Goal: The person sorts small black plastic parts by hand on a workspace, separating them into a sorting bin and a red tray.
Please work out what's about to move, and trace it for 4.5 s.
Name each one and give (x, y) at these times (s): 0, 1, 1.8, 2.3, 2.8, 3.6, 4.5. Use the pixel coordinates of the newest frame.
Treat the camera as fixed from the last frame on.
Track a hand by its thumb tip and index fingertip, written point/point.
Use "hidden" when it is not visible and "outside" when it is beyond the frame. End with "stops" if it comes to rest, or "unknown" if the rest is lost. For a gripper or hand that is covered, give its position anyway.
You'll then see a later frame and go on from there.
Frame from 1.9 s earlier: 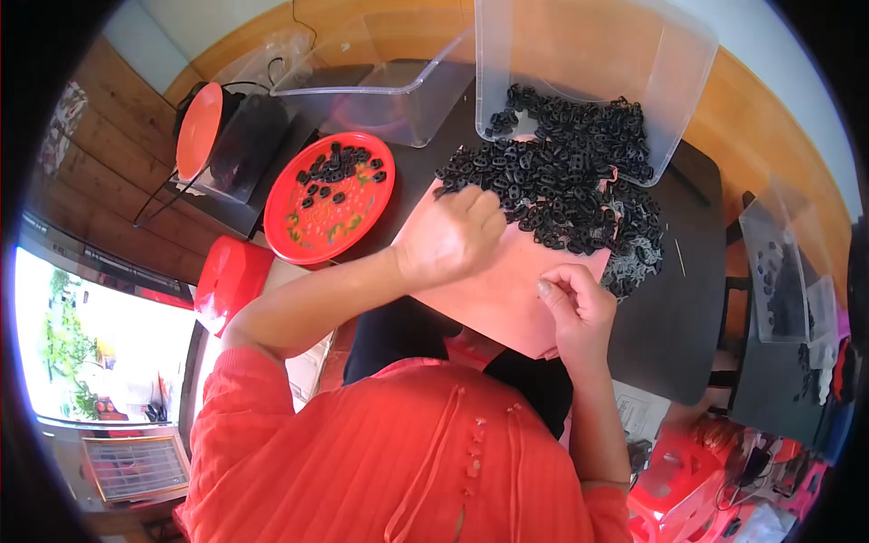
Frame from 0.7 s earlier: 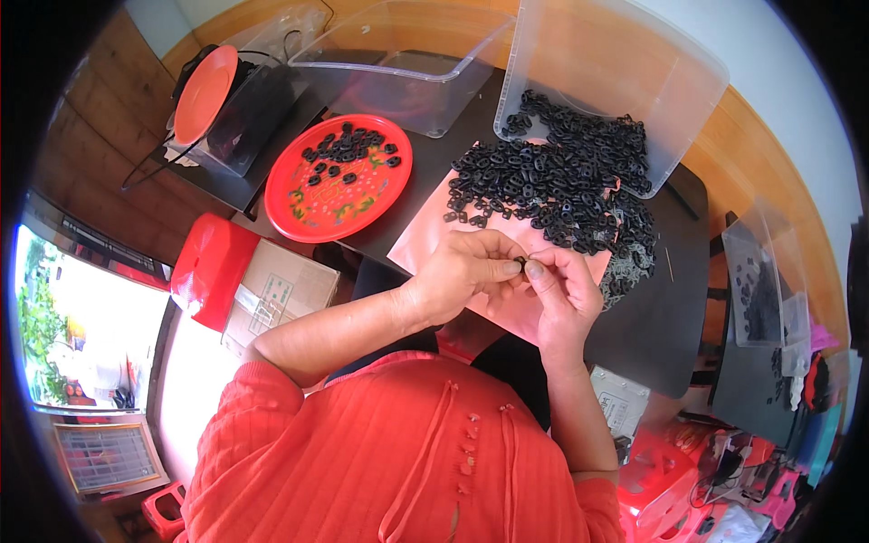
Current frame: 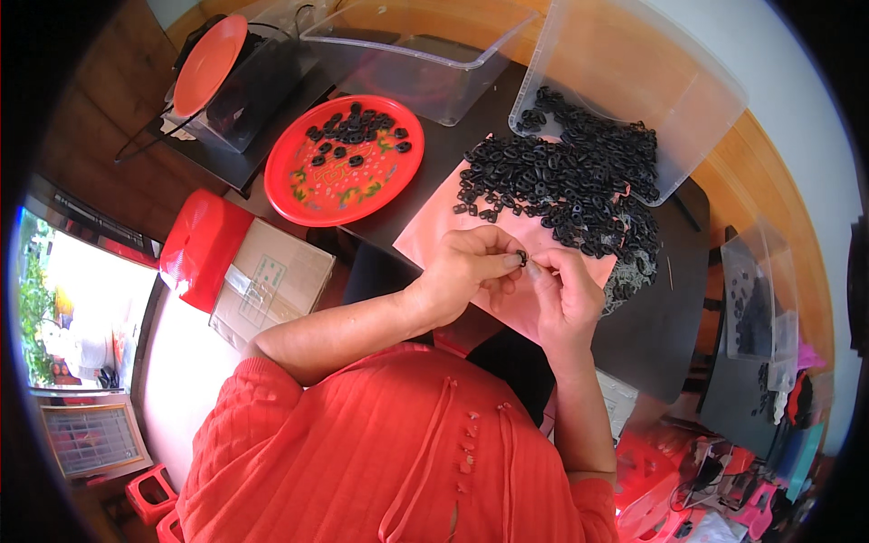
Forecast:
small black plastic insert: (521, 258) (508, 254) (506, 266) (478, 241) (479, 240) (484, 244) (505, 243)
black plastic oval part: hidden hidden hidden hidden (502, 211) (531, 253) (520, 238)
left hand: (516, 258)/(520, 258) (503, 249)/(505, 254) (508, 272)/(504, 275) (476, 241)/(475, 248) (476, 240)/(477, 245) (481, 247)/(481, 250) (502, 245)/(501, 254)
right hand: (537, 265)/(542, 263) (523, 256)/(529, 252) (515, 268)/(523, 272) (516, 201)/(522, 198) (515, 207)/(520, 200) (543, 258)/(541, 253) (527, 237)/(522, 234)

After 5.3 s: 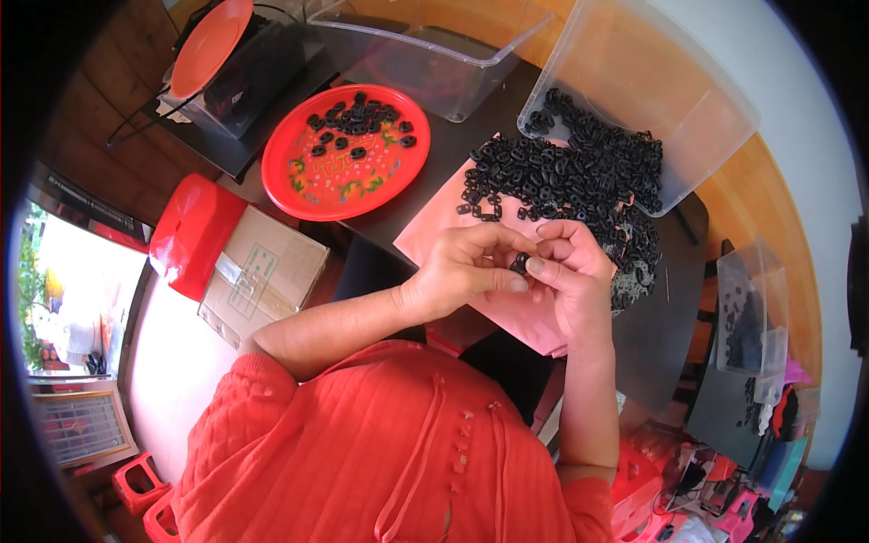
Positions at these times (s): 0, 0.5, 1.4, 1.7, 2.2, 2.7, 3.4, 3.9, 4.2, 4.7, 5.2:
small black plastic insert: (517, 265) (521, 276) (482, 277) (372, 140) hidden hidden hidden hidden hidden hidden hidden
black plastic oval part: (523, 262) (522, 275) (483, 277) (374, 140) hidden hidden hidden hidden hidden hidden hidden
small black plastic insert: hidden hidden hidden hidden hidden hidden hidden (523, 261) (523, 261) (529, 255) (541, 264)
left hand: (522, 286)/(529, 253) (525, 305)/(527, 273) (493, 295)/(482, 279) (382, 151)/(374, 141) (450, 208)/(462, 195) (508, 232)/(509, 227) (525, 268)/(527, 277) (507, 247)/(509, 240) (504, 264)/(519, 252) (524, 251)/(525, 243) (538, 262)/(544, 271)
right hand: (536, 256)/(542, 234) (537, 268)/(532, 275) (503, 276)/(489, 285) (533, 228)/(534, 222) (537, 241)/(534, 235) (556, 260)/(558, 253) (543, 280)/(551, 278) (559, 278)/(565, 278) (562, 280)/(566, 278) (561, 276)/(567, 274) (550, 274)/(556, 272)

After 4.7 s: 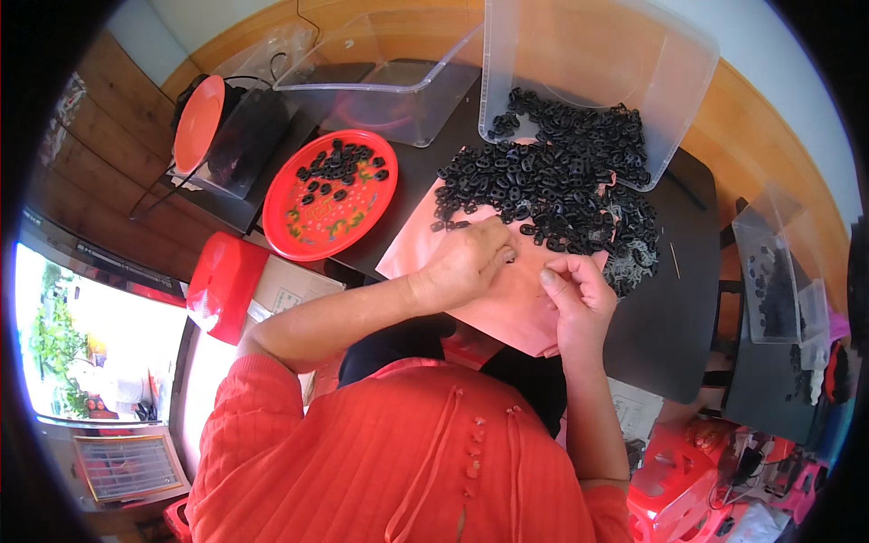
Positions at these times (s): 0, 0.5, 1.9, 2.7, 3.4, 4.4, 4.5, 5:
small black plastic insert: (511, 258) (511, 264) (487, 264) (488, 261) (489, 263) (478, 254) stops
left hand: (506, 254)/(506, 247) (507, 263)/(517, 270) (486, 271)/(486, 272) (490, 270)/(492, 270) (488, 269)/(488, 272) (476, 252)/(479, 256) stops
right hand: (544, 272)/(551, 269) (524, 272)/(531, 269) (497, 269)/(503, 269) (496, 268)/(497, 264) (520, 192)/(527, 186) (524, 276)/(517, 270) (523, 275)/(516, 268) (513, 252)/(511, 236)

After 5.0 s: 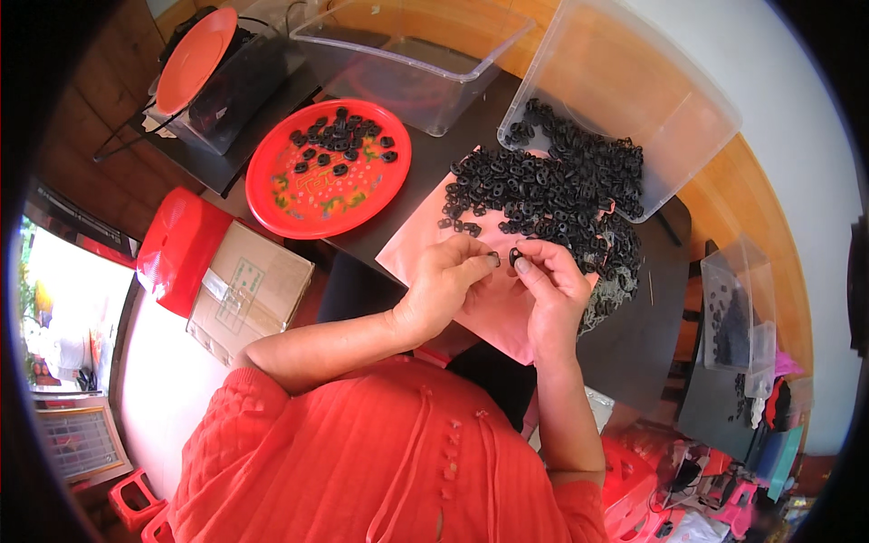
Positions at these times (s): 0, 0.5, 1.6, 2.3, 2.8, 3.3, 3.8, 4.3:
small black plastic insert: (494, 258) (496, 258) (505, 269) (504, 301) (499, 296) (494, 291) (466, 286) hidden
black plastic oval part: (516, 257) (515, 260) (512, 268) (506, 301) (501, 296) (495, 291) (468, 286) hidden
left hand: (492, 255)/(490, 264) (494, 258)/(492, 267) (500, 274)/(503, 252) (509, 327)/(508, 297) (495, 306)/(493, 296) (497, 310)/(502, 281) (472, 303)/(472, 281) (358, 231)/(346, 207)
right hand: (522, 262)/(522, 246) (521, 264)/(521, 252) (519, 274)/(518, 260) (521, 299)/(527, 256) (504, 280)/(483, 292) (510, 281)/(488, 292) (482, 275)/(471, 288) (454, 261)/(453, 256)

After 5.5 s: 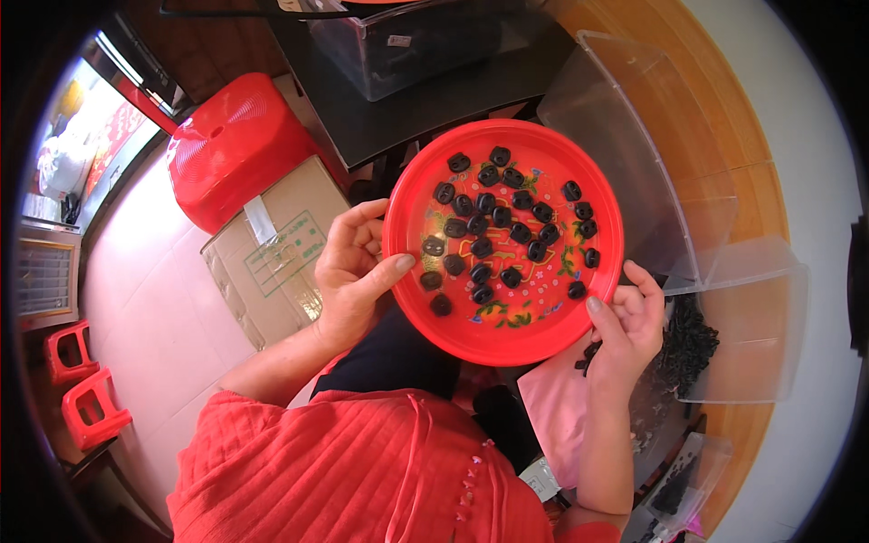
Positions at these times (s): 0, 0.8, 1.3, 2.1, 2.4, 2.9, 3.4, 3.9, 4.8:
left hand: (408, 257)/(385, 202) (414, 259)/(392, 202) (392, 259)/(379, 199) outside (562, 393)/(571, 396) (556, 367)/(560, 365) (559, 357)/(563, 352) (588, 418)/(585, 416) (600, 398)/(606, 395)
right hand: (595, 299)/(629, 265) (591, 298)/(614, 272) (624, 320)/(649, 294) (617, 381)/(617, 363) (611, 404)/(618, 390) (597, 438)/(605, 434) (600, 443)/(607, 439) (596, 434)/(607, 427) (617, 438)/(621, 437)

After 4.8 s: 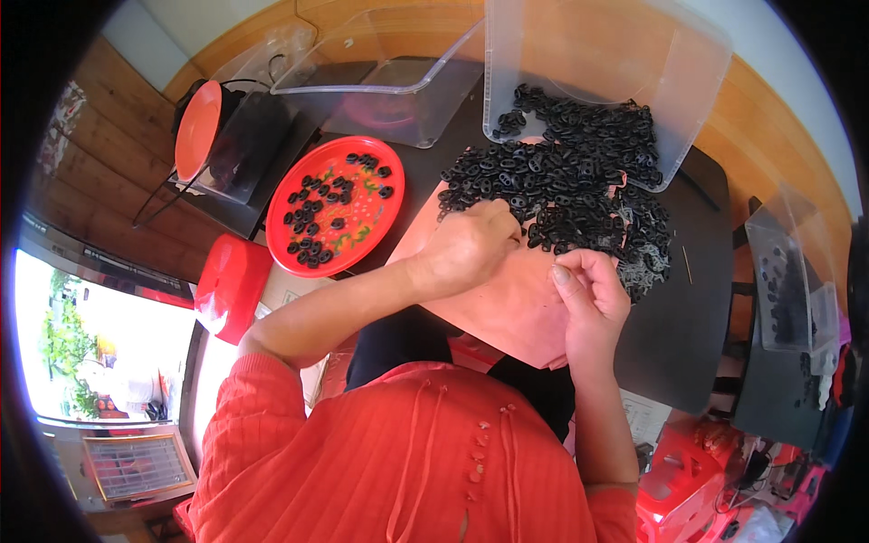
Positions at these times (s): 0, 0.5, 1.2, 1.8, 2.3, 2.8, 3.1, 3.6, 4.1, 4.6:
small black plastic insert: (523, 232) (521, 268) (521, 280) (511, 272) (503, 266) (501, 270) (500, 274) (496, 267) (502, 275) (493, 283)
left hand: (508, 248)/(508, 241) (518, 277)/(524, 273) (514, 282)/(520, 281) (501, 265)/(511, 268) (495, 266)/(500, 267) (494, 274)/(496, 271) (493, 280)/(494, 275) (489, 272)/(490, 269) (495, 280)/(495, 278) (490, 288)/(491, 290)
right hand: (555, 270)/(559, 265) (534, 272)/(538, 268) (536, 286)/(543, 280) (528, 276)/(532, 271) (517, 276)/(523, 271) (510, 274)/(520, 271) (510, 278)/(516, 275) (510, 274)/(518, 267) (510, 274)/(517, 275) (551, 253)/(555, 251)

